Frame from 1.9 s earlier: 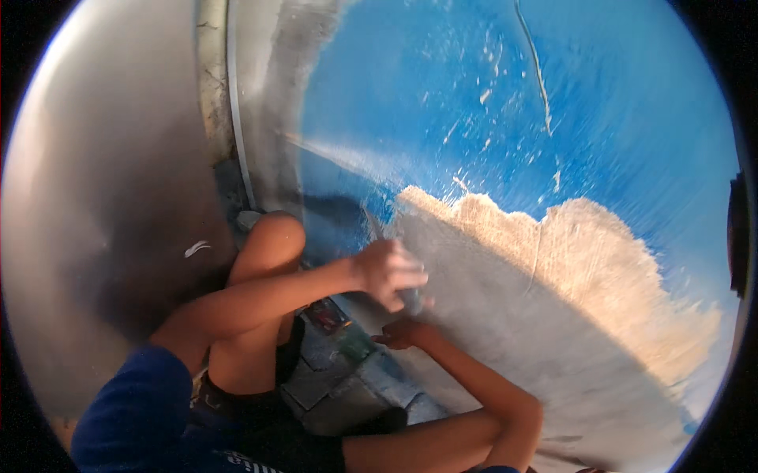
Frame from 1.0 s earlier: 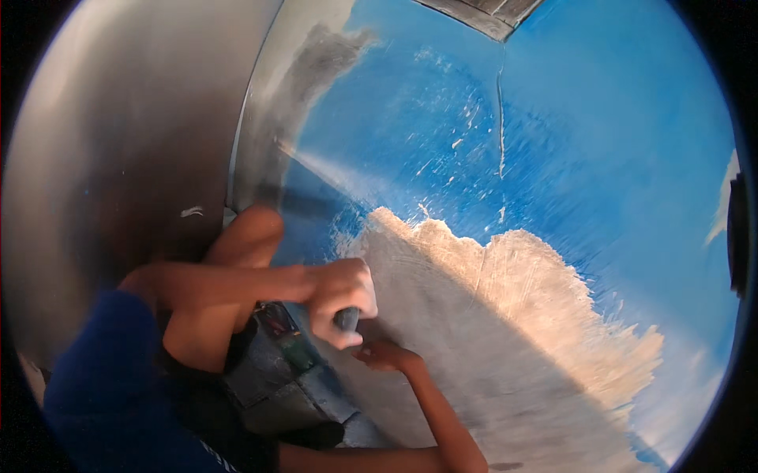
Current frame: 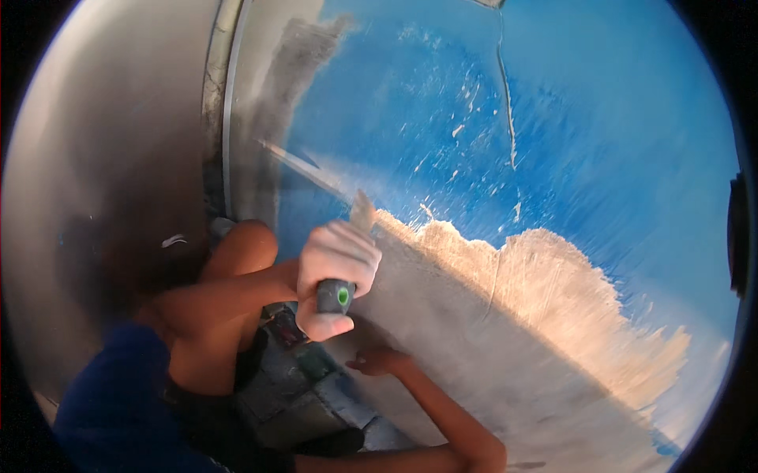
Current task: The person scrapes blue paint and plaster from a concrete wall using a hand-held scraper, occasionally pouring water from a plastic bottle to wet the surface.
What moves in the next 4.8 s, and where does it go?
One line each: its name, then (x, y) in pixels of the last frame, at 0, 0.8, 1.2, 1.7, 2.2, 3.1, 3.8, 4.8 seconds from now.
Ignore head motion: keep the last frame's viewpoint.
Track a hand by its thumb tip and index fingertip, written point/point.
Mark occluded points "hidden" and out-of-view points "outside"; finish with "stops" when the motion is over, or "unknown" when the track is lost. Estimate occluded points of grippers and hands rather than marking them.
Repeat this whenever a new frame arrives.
metal scraper with grey and green handle: (345, 263) (340, 228) (327, 217) (332, 228) (345, 221) (342, 207) (325, 202) (313, 199)
left hand: (354, 313)/(344, 287) (321, 290)/(343, 249) (285, 270)/(326, 240) (368, 225)/(351, 231) (374, 219)/(362, 224) (367, 199)/(354, 216) (333, 200)/(326, 219) (345, 197)/(335, 206)
right hand: (344, 365)/(359, 365) (339, 363)/(361, 372) (336, 366)/(360, 373) (337, 365)/(362, 370) (328, 359)/(344, 362) (327, 359)/(348, 365) (329, 364)/(350, 369) (319, 358)/(341, 364)

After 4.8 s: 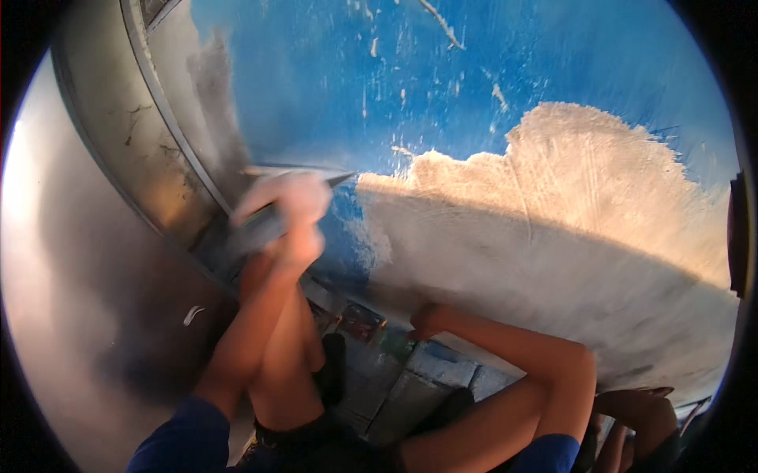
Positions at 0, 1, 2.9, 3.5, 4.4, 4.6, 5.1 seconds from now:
metal scraper with grey and green handle: (285, 214) (349, 201) (312, 251) (325, 235) (345, 246) (324, 232) (418, 349)
left hand: (315, 194)/(312, 208) (369, 185)/(352, 212) (329, 342)/(347, 263) (300, 308)/(344, 241) (367, 275)/(360, 239) (347, 238)/(341, 236) (422, 384)/(401, 357)
right hand: (403, 340)/(427, 336) (414, 341)/(436, 337) (428, 339)/(453, 339) (428, 337)/(454, 338) (424, 338)/(446, 333) (430, 334)/(450, 329) (431, 336)/(444, 333)

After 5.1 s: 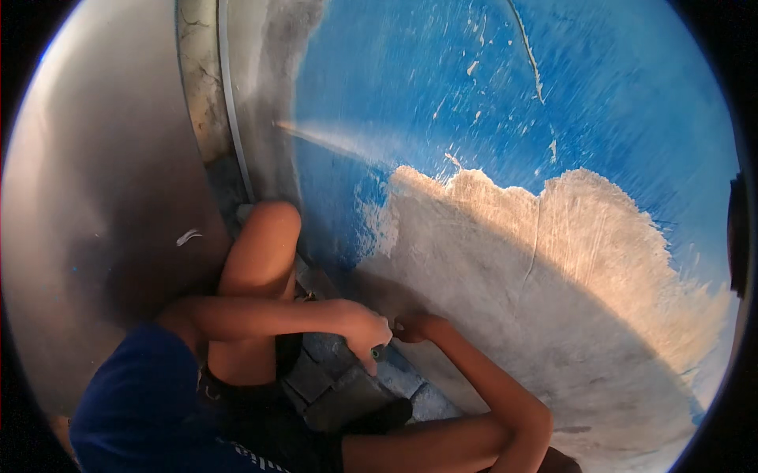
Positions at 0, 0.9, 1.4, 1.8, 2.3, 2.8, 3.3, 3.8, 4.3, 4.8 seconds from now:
metal scraper with grey and green handle: (380, 342) (354, 379) (330, 356) hidden hidden hidden hidden (346, 298) (356, 247) (367, 194)
left hand: (376, 376)/(361, 345) (355, 376)/(366, 374) (319, 360)/(322, 348) (360, 349)/(358, 344) (358, 349)/(359, 349) (369, 343)/(370, 340) (359, 349)/(358, 346) (358, 311)/(357, 306) (352, 252)/(357, 234) (374, 203)/(376, 193)
right hand: (390, 335)/(401, 336) (390, 341)/(407, 342) (394, 347)/(416, 350) (392, 346)/(409, 345) (393, 348)/(410, 347) (396, 347)/(412, 347) (396, 350)/(414, 349) (414, 344)/(422, 347) (395, 351)/(417, 355) (389, 348)/(416, 351)

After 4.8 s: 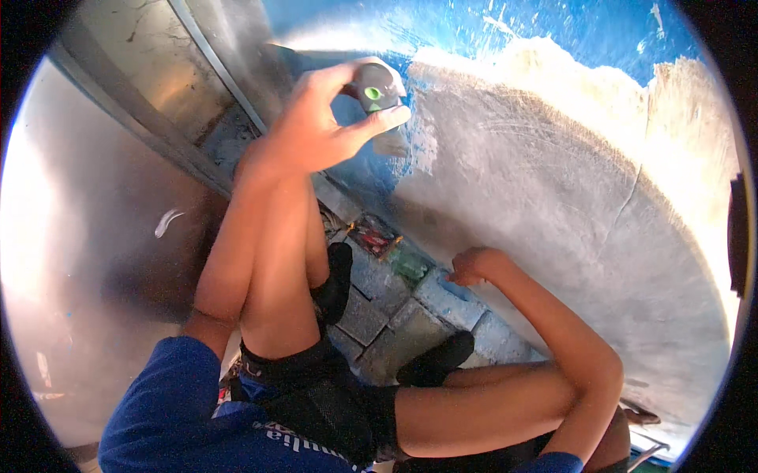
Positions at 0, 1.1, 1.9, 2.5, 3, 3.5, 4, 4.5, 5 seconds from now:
metal scraper with grey and green handle: (380, 104) (440, 220) (441, 237) (437, 236) (444, 233) (446, 235) (464, 283) (438, 295) (425, 277)
left hand: (392, 114)/(393, 100) (453, 294)/(440, 262) (452, 311)/(443, 280) (458, 301)/(446, 270) (460, 298)/(453, 266) (461, 312)/(447, 277) (468, 315)/(446, 285) (419, 302)/(427, 288) (412, 316)/(418, 296)
right hand: (445, 282)/(475, 282) (444, 279)/(462, 275) (448, 281)/(465, 277) (444, 280)/(458, 274) (441, 273)/(453, 267) (445, 274)/(456, 267) (456, 278)/(467, 271) stops

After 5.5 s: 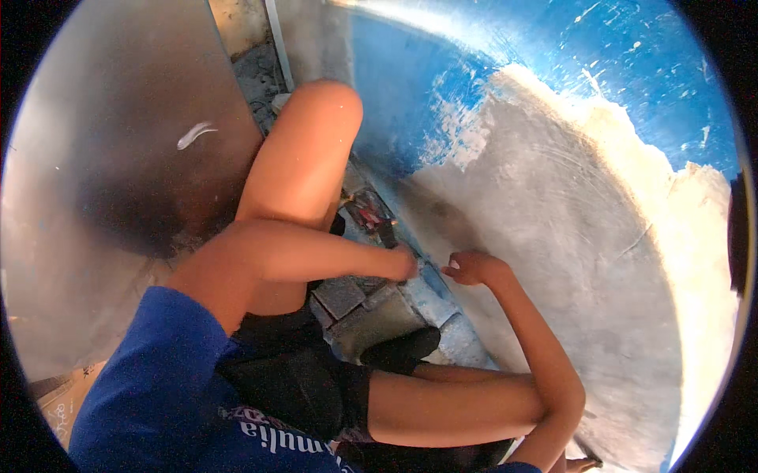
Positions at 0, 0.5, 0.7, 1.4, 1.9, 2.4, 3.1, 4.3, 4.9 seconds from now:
metal scraper with grey and green handle: (392, 246) (375, 262) (362, 246) (380, 234) (375, 228) (387, 229) (415, 157) (431, 167) (461, 144)
left hand: (391, 277)/(395, 273) (370, 277)/(378, 261) (363, 276)/(371, 264) (384, 260)/(385, 253) (381, 253)/(389, 244) (387, 267)/(392, 253) (417, 202)/(419, 178) (440, 216)/(435, 190) (464, 188)/(466, 173)
right hand: (442, 275)/(456, 272) (438, 269)/(451, 268) (431, 266)/(445, 263) (425, 261)/(443, 262) (414, 245)/(432, 244) (428, 236)/(425, 231) (411, 255)/(428, 254) (413, 257)/(437, 261) (408, 253)/(428, 254)

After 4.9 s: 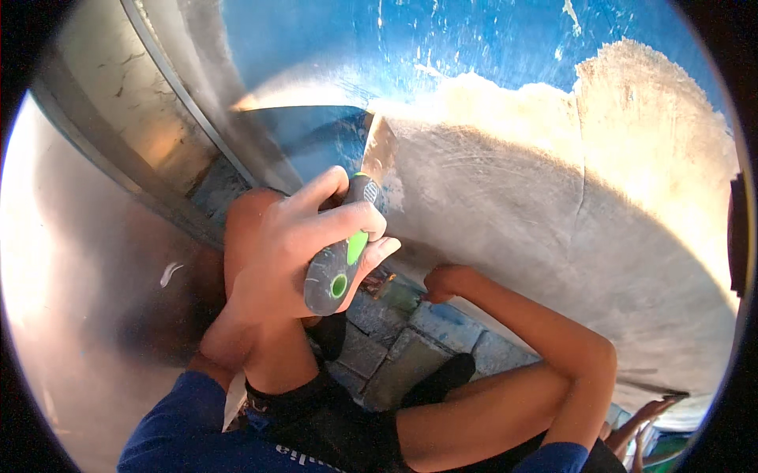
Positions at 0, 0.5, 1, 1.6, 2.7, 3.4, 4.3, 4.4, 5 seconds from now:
metal scraper with grey and green handle: (358, 213) (347, 208) (318, 195) (341, 210) (335, 218) (351, 214) (363, 219) (378, 211) (381, 217)
left hand: (379, 247)/(369, 236) (372, 236)/(351, 229) (351, 200)/(336, 197) (371, 194)/(363, 196) (386, 197)/(374, 204) (382, 191)/(377, 196) (402, 194)/(389, 197) (405, 194)/(393, 197) (408, 201)/(393, 208)

